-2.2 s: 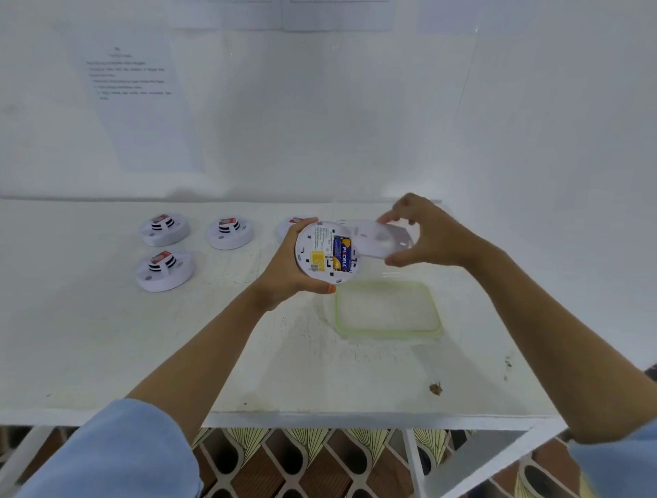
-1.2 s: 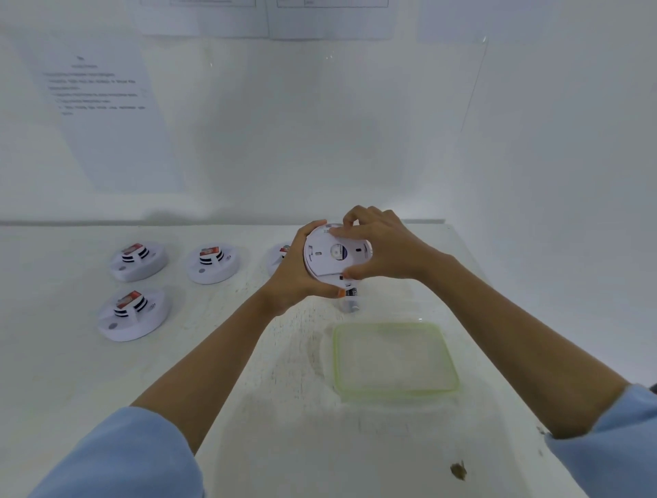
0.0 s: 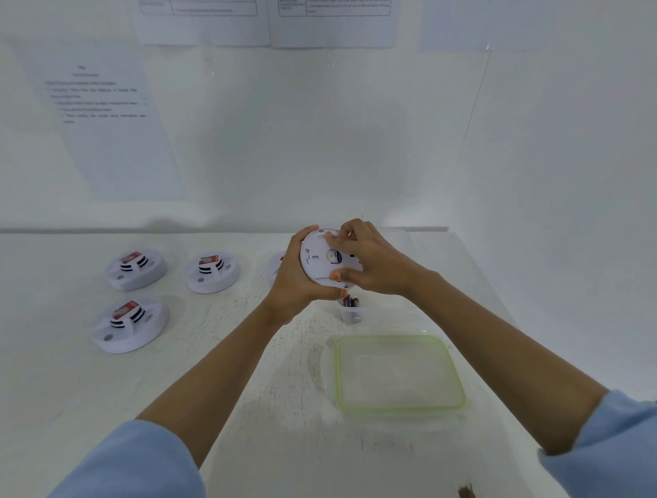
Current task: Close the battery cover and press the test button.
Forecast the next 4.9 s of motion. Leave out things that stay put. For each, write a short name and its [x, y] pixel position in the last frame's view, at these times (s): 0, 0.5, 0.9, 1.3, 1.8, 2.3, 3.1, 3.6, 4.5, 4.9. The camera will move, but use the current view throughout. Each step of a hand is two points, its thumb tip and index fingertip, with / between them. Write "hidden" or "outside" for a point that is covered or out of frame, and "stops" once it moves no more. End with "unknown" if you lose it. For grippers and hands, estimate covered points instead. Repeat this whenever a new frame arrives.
white round smoke alarm: [331, 259] [328, 253] [304, 250] [253, 282] [236, 313] [237, 312] [239, 313] stops
left hand: [343, 296]/[321, 236] [344, 290]/[319, 226] [325, 280]/[293, 218] [242, 285]/[238, 259] [221, 320]/[220, 287] [220, 321]/[222, 287] [221, 321]/[223, 287] [220, 322]/[221, 289] [222, 327]/[225, 290] [223, 327]/[225, 291]
right hand: [330, 274]/[326, 236] [325, 261]/[322, 226] [294, 259]/[307, 231] [269, 279]/[267, 259] [235, 336]/[264, 288] [239, 333]/[266, 288] [239, 333]/[267, 288] [254, 327]/[250, 295] stops

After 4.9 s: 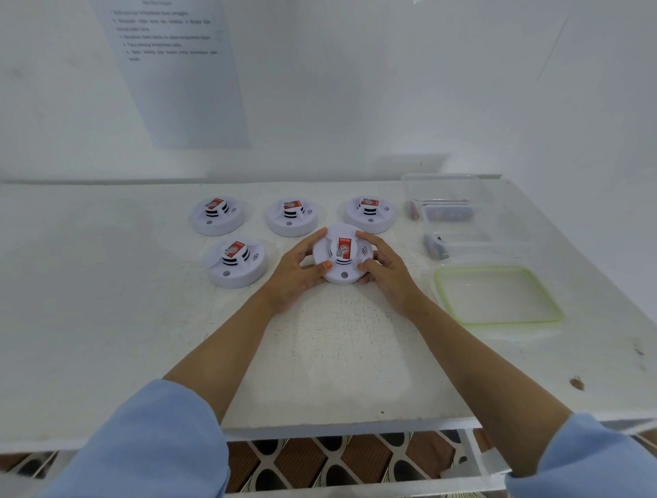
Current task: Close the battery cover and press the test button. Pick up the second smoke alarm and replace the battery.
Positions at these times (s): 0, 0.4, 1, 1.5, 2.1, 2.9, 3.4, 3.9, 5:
white round smoke alarm: [369, 213] [369, 213] [369, 213] [369, 213] [369, 213] [369, 213] [369, 214] [372, 178] [476, 181]
left hand: [334, 262]/[328, 229] [333, 262]/[328, 230] [334, 261]/[328, 230] [335, 263]/[330, 232] [335, 260]/[331, 237] [359, 219]/[353, 190] [368, 231]/[357, 196] [382, 197]/[363, 165] [484, 219]/[458, 150]
right hand: [360, 261]/[355, 234] [360, 261]/[356, 234] [359, 262]/[355, 235] [362, 264]/[355, 236] [361, 261]/[353, 240] [374, 208]/[382, 193] [378, 208]/[381, 198] [378, 178]/[381, 162] [489, 178]/[481, 161]

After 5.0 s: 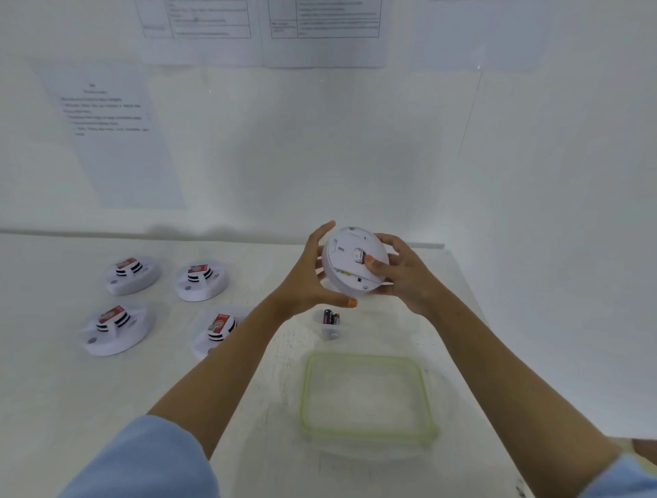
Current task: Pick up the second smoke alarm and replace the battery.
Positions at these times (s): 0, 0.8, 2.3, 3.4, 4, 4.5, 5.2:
white round smoke alarm: [354, 261] [348, 270] [338, 272] [316, 332] [328, 321] [319, 274] [320, 265]
white battery cover plate: [357, 256] [347, 267] [344, 265] [371, 385] [368, 396] stops
black AA battery: hidden hidden hidden [327, 333] [340, 322] [331, 273] [326, 265]
black AA battery: hidden hidden hidden [337, 337] [351, 327] [344, 296] [336, 263]
left hand: [356, 303]/[338, 228] [354, 310]/[339, 242] [344, 306]/[332, 247] [322, 390]/[305, 300] [335, 379]/[321, 289] [322, 318]/[317, 249] [322, 305]/[315, 243]
right hand: [364, 259]/[366, 239] [348, 284]/[347, 242] [351, 290]/[344, 249] [379, 412]/[367, 366] [339, 339]/[332, 301] [332, 287]/[337, 275] [330, 283]/[330, 253]

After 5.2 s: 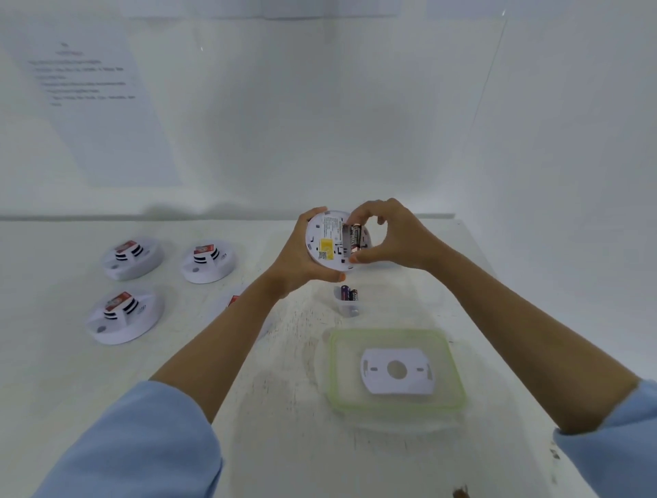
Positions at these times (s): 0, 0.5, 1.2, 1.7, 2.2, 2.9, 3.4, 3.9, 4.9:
white round smoke alarm: [338, 240] [333, 238] [343, 237] [344, 235] [329, 224] [327, 216] [327, 214] [336, 216] [333, 226]
black AA battery: [347, 239] [358, 293] stops
black AA battery: [356, 237] [350, 239] [360, 239] [360, 237] [372, 293] stops
left hand: [343, 281]/[331, 216] [337, 279]/[325, 213] [348, 280]/[335, 212] [351, 278]/[337, 212] [339, 264]/[318, 201] [334, 248]/[318, 194] [334, 246]/[317, 194] [344, 252]/[330, 193] [335, 265]/[329, 203]
right hand: [351, 258]/[350, 226] [367, 299]/[362, 298] [351, 232]/[359, 224] [353, 228]/[358, 221] [372, 290]/[373, 286] [341, 255]/[334, 241] [342, 248]/[340, 237] [347, 228]/[342, 208] [362, 212]/[357, 202]

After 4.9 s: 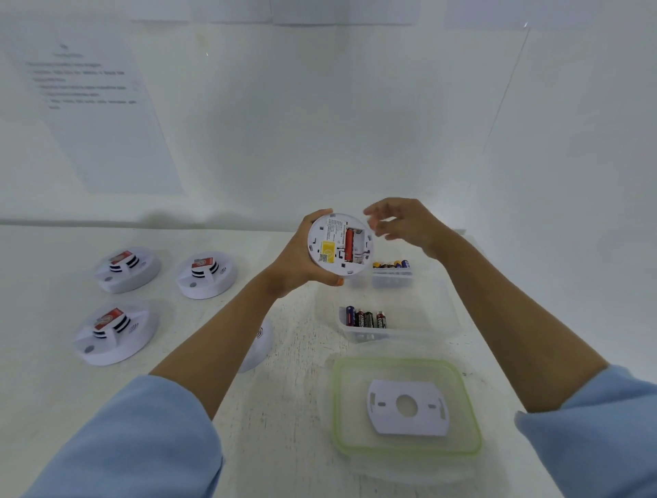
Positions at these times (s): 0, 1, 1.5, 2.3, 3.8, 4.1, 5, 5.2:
white round smoke alarm: [341, 244] [339, 239] [340, 239] [343, 250] [323, 356] [343, 310] [352, 262] [353, 254]
white battery cover plate: [408, 407] [408, 407] [408, 407] [408, 407] [424, 350] [354, 309] [354, 259] [357, 252]
red AA battery: [349, 245] [347, 240] [349, 239] [353, 250] [335, 356] hidden hidden hidden
red AA battery: hidden hidden [366, 221] [363, 250] [348, 357] [358, 307] hidden hidden
left hand: [341, 287]/[337, 219] [341, 276]/[333, 216] [343, 281]/[334, 213] [351, 297]/[336, 223] [328, 422]/[310, 317] [350, 368]/[338, 278] [353, 311]/[346, 233] [364, 301]/[342, 227]
right hand: [372, 229]/[366, 218] [344, 271]/[338, 255] [366, 220]/[370, 205] [364, 242]/[358, 236] [433, 381]/[425, 327] [362, 339]/[352, 281] [360, 283]/[350, 234] [359, 273]/[354, 229]

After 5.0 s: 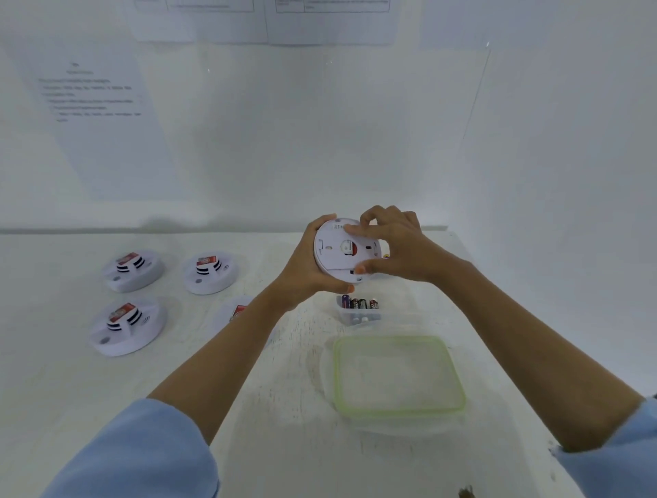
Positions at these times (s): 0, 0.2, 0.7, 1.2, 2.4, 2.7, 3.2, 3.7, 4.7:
white round smoke alarm: [346, 251] [347, 243] [324, 243] [275, 253] [284, 259] stops
left hand: [348, 293]/[340, 226] [358, 284]/[336, 220] [338, 274]/[320, 200] [259, 256]/[247, 224] [274, 267]/[275, 242] stops
right hand: [353, 268]/[343, 226] [353, 260]/[347, 222] [312, 258]/[320, 215] [286, 254]/[287, 229] [280, 276]/[297, 239] [279, 276]/[297, 240] [280, 277]/[299, 240] [292, 274]/[293, 246] [293, 273]/[293, 247]

